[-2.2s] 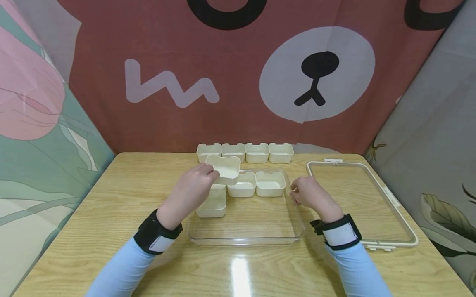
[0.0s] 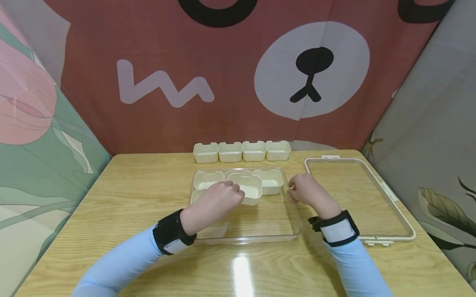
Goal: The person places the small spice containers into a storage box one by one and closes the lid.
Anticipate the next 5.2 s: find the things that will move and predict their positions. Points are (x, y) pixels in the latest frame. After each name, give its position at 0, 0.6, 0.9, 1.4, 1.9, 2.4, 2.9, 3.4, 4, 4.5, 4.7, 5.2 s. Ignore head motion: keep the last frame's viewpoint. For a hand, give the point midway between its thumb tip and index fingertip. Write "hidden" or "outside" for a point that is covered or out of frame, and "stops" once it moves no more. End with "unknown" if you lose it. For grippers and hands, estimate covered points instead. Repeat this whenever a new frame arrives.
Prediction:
small cream plastic spice container: (245, 189) (246, 194) (245, 197) (245, 200) (242, 201) stops
left hand: (234, 197) (236, 202) (236, 204) (235, 208) stops

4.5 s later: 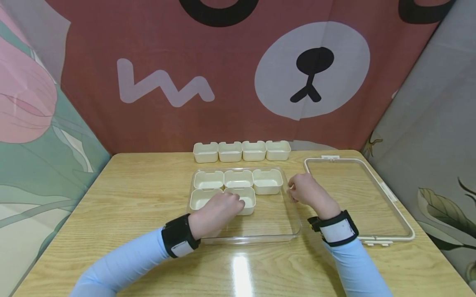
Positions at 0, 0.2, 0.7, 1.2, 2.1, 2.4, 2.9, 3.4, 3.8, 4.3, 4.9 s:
left hand: (234, 208) (234, 208) (234, 209) (235, 209) (232, 207) (232, 201) (228, 188) (217, 172) (209, 165) (200, 161) (198, 159)

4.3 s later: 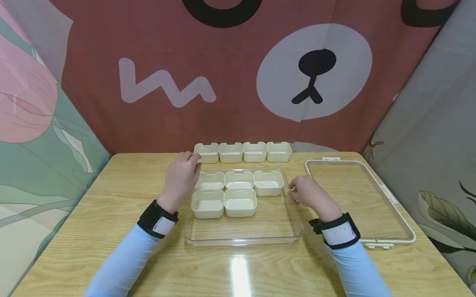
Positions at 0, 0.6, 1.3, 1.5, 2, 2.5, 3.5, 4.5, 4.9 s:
left hand: (201, 162) (199, 160) (199, 157) (199, 157) (199, 156) (202, 154) (204, 155) (200, 152) (202, 150)

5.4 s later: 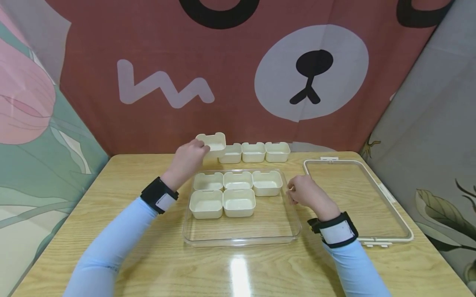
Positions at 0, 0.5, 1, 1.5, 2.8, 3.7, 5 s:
small cream plastic spice container: (211, 145) (215, 147) (220, 152) (228, 157) (255, 171) (270, 184) (275, 196)
left hand: (206, 151) (209, 155) (213, 160) (220, 165) (245, 181) (259, 195) (264, 205)

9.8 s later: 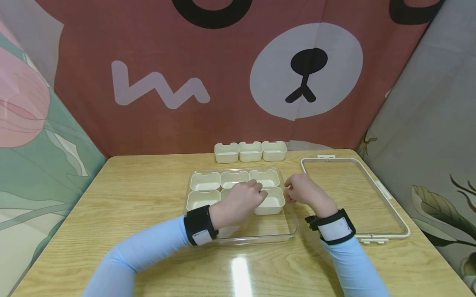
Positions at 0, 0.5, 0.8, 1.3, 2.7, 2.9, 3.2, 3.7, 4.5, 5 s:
left hand: (257, 197) (252, 183) (252, 178) (246, 168) (231, 152) (229, 151) stops

